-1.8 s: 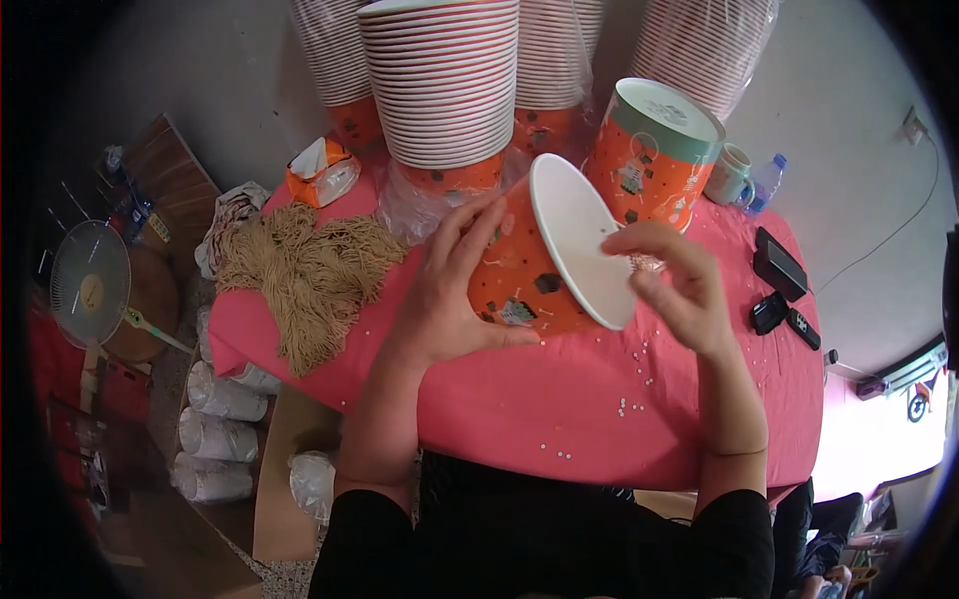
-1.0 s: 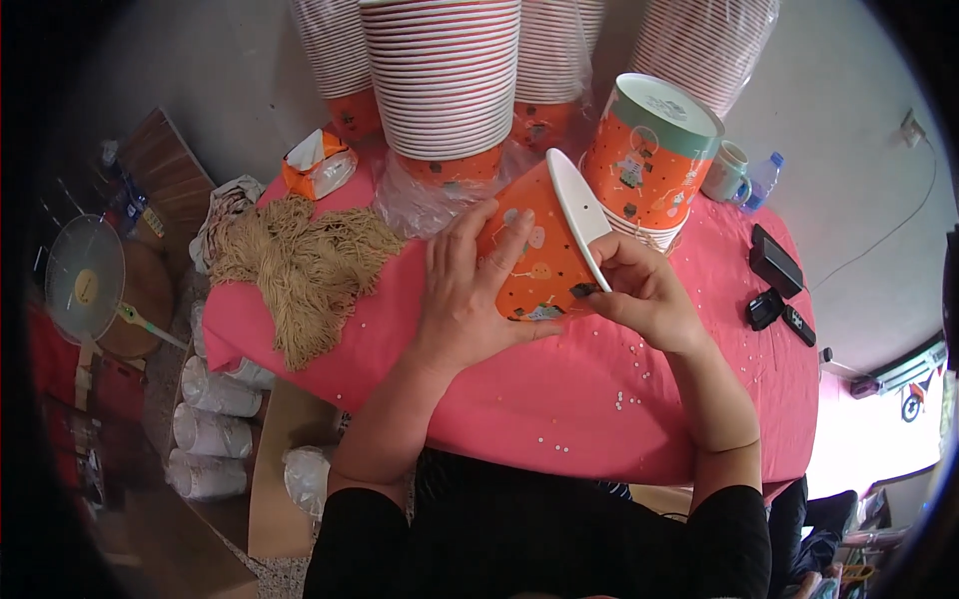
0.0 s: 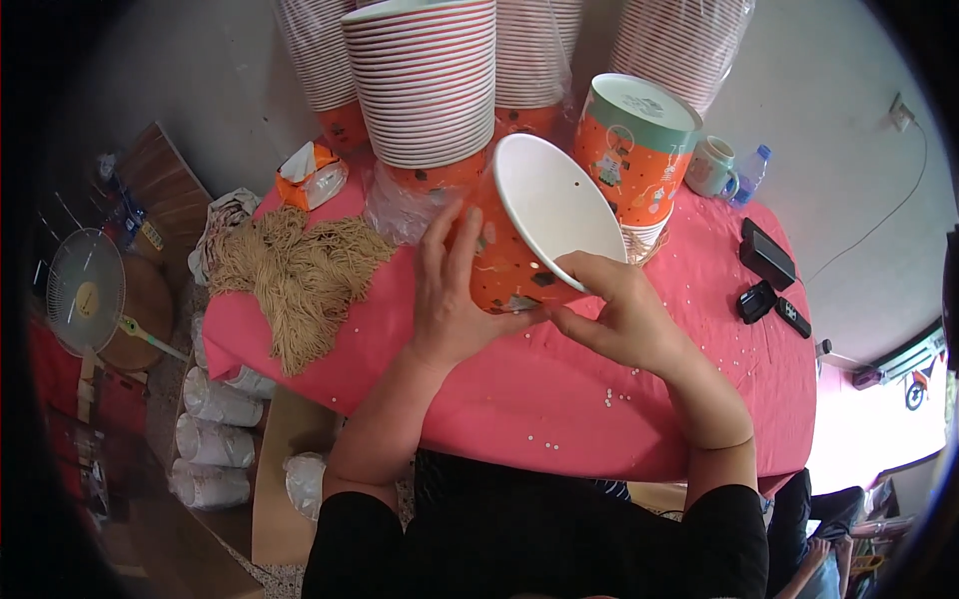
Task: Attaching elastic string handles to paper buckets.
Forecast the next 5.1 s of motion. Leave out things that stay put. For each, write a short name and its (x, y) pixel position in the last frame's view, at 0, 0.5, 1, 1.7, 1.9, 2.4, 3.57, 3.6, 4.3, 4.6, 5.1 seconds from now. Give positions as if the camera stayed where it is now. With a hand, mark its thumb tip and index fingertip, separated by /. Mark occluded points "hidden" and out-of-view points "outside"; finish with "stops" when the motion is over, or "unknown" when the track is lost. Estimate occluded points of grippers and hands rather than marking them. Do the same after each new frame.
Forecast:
orange paper bucket with white interior: (539, 228) (592, 289) (586, 288) (585, 287) (584, 286) (585, 284) (564, 301) (565, 300) (568, 296) (576, 298) (576, 298)
tan elastic string: hidden hidden hidden hidden hidden hidden (522, 312) (522, 312) (526, 312) (532, 305) (588, 283)
left hand: (542, 310)/(475, 208) (483, 271)/(483, 252) (344, 249)/(346, 247) (363, 255)/(363, 250) (374, 255)/(375, 250) (385, 253)/(384, 250) (510, 321)/(505, 320) (511, 322)/(506, 320) (518, 320)/(510, 317) (510, 324)/(499, 307) (436, 337)/(451, 328)
right hand: (556, 312)/(551, 277) (599, 347)/(596, 325) (566, 356)/(564, 338) (564, 352)/(566, 339) (564, 352)/(565, 339) (564, 352)/(565, 340) (570, 313)/(565, 301) (569, 311)/(563, 300) (542, 309)/(535, 301) (570, 296)/(563, 286) (789, 218)/(789, 216)

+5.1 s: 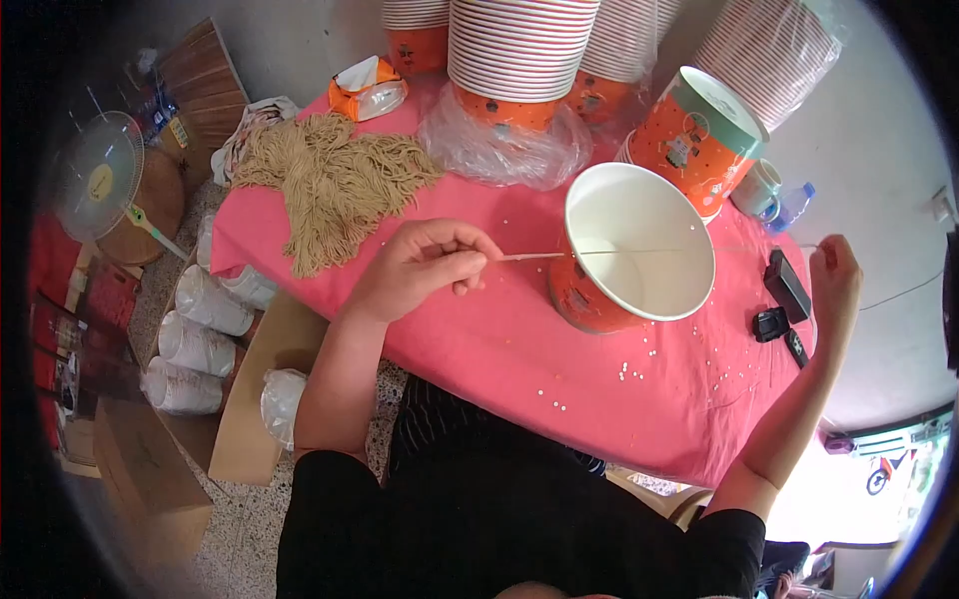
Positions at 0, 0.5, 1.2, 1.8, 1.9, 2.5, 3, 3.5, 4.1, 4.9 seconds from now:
tan elastic string: (637, 250) (650, 268) (614, 249) (604, 240) (601, 234) (607, 233) (580, 272) (643, 221) (599, 252) (606, 236)
left hand: (478, 261)/(495, 257) (485, 243)/(522, 226) (579, 198)/(593, 169) (574, 206)/(580, 207) (575, 207)/(578, 203) (582, 225)/(584, 232) (572, 216)/(578, 227) (574, 240)/(574, 251) (579, 229)/(582, 242) (567, 233)/(571, 219)
right hand: (824, 251)/(824, 250) (702, 275)/(695, 247) (634, 227)/(626, 203) (637, 215)/(629, 197) (641, 221)/(634, 196) (634, 219)/(636, 202) (614, 244)/(624, 226) (702, 212)/(705, 211) (633, 252)/(644, 231) (652, 224)/(654, 217)

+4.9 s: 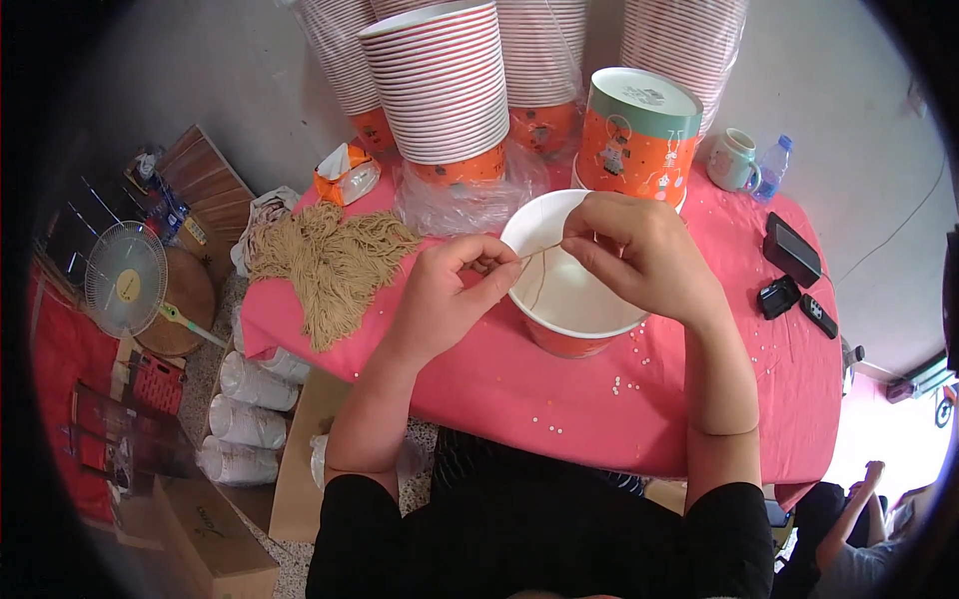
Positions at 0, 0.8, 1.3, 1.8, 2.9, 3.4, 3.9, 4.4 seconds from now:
tan elastic string: (542, 267) (540, 296) (535, 300) (525, 299) (509, 290) (507, 283) (512, 292) (527, 287)
left hand: (511, 272)/(514, 258) (515, 288)/(519, 280) (514, 294)/(513, 285) (511, 292)/(510, 280) (484, 274)/(494, 276) (484, 276)/(502, 274) (500, 278)/(508, 271) (507, 277)/(513, 268)
right hand: (576, 244)/(578, 237) (539, 273)/(547, 265) (534, 284)/(536, 277) (531, 287)/(537, 289) (528, 282)/(518, 275) (524, 289)/(527, 274) (533, 277)/(535, 268) (542, 275)/(538, 262)

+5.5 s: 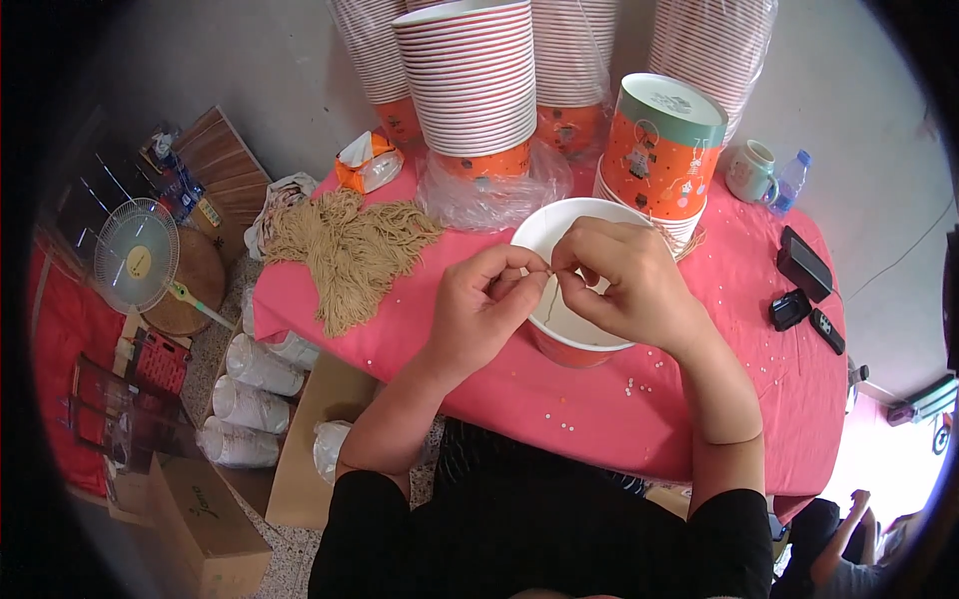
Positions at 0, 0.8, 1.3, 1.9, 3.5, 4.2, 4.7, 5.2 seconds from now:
orange paper bucket with white interior: (589, 285) (589, 285) (589, 285) (589, 285) (590, 280) (563, 263) stops
tan elastic string: (554, 292) (558, 288) (558, 311) (584, 316) (635, 217) (619, 214) (616, 213) (623, 206)
left hand: (536, 277)/(540, 274) (533, 270)/(535, 259) (529, 274)/(525, 266) (535, 272)/(530, 270) (535, 330)/(540, 312) (574, 308)/(589, 299) (573, 288)/(589, 265) (582, 305)/(589, 295)
right hand: (571, 279)/(572, 268) (578, 270)/(581, 258) (561, 276)/(558, 250) (566, 259)/(565, 254) (670, 200)/(671, 186) (657, 227)/(649, 213) (647, 227)/(636, 211) (661, 206)/(649, 193)

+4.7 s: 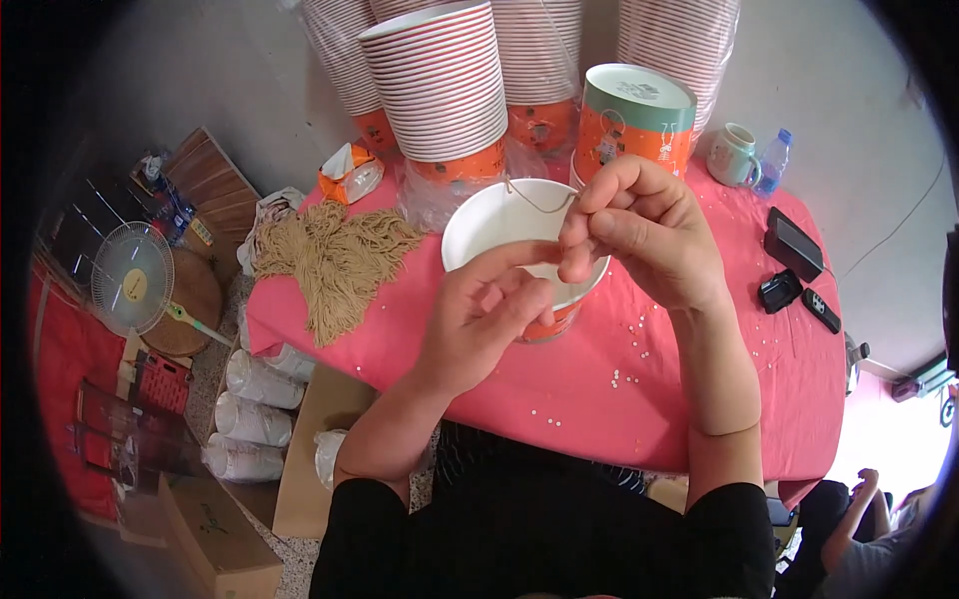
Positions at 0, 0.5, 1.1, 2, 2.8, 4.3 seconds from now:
orange paper bucket with white interior: (527, 261) (527, 261) (527, 261) (527, 261) (534, 261) (555, 246)
tan elastic string: (569, 202) (577, 195) (587, 212) (488, 248) (526, 247) (558, 235)
left hand: (537, 281)/(555, 258) (548, 297)/(556, 287) (527, 312)/(557, 313) (526, 320)/(518, 322) (525, 331)/(526, 325) (515, 367)/(531, 358)
right hand: (603, 213)/(590, 198) (616, 191)/(603, 179) (640, 163)/(626, 149) (551, 328)/(534, 307) (572, 304)/(571, 297) (569, 343)/(579, 337)

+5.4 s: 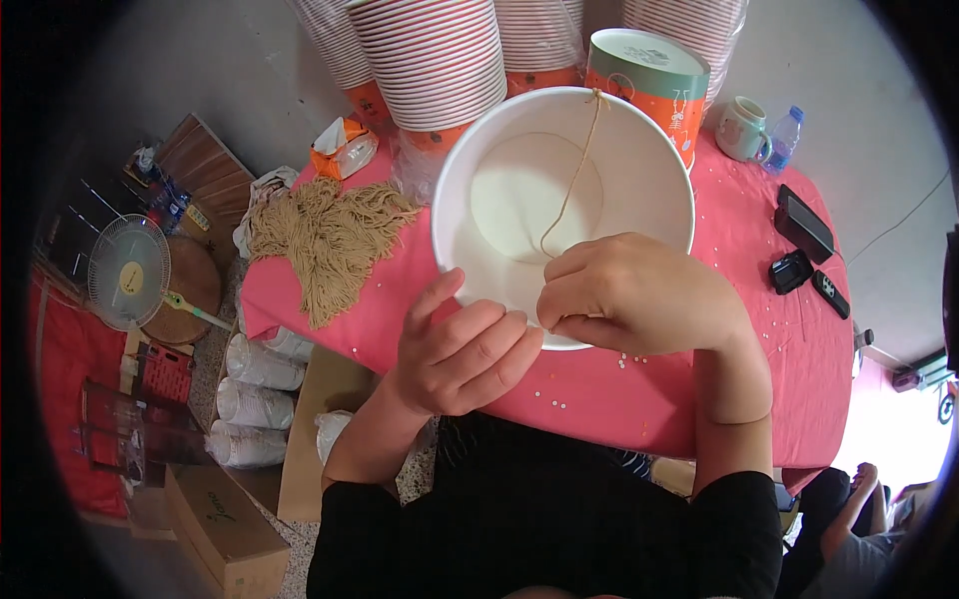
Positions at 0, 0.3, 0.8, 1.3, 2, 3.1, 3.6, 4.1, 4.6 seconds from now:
orange paper bucket with white interior: (562, 219) (562, 221) (544, 231) (539, 230) (547, 246) stops
tan elastic string: (566, 202) (575, 206) (553, 205) (554, 206) (531, 275) (545, 262) (535, 268) (540, 256) (512, 259)
left hand: (518, 341)/(533, 335) (516, 314)/(525, 304) (509, 298)/(497, 284) (521, 291)/(512, 290) (458, 261)/(451, 252) (486, 236)/(499, 234) (513, 259)/(516, 246) (509, 270)/(515, 266) (499, 270)/(504, 263)
right hand: (569, 323)/(575, 323) (566, 320)/(549, 313) (555, 306)/(532, 282) (552, 302)/(527, 277) (543, 259)/(534, 242) (543, 219)/(524, 211) (573, 250)/(537, 231) (548, 229)/(528, 208) (543, 259)/(541, 244)

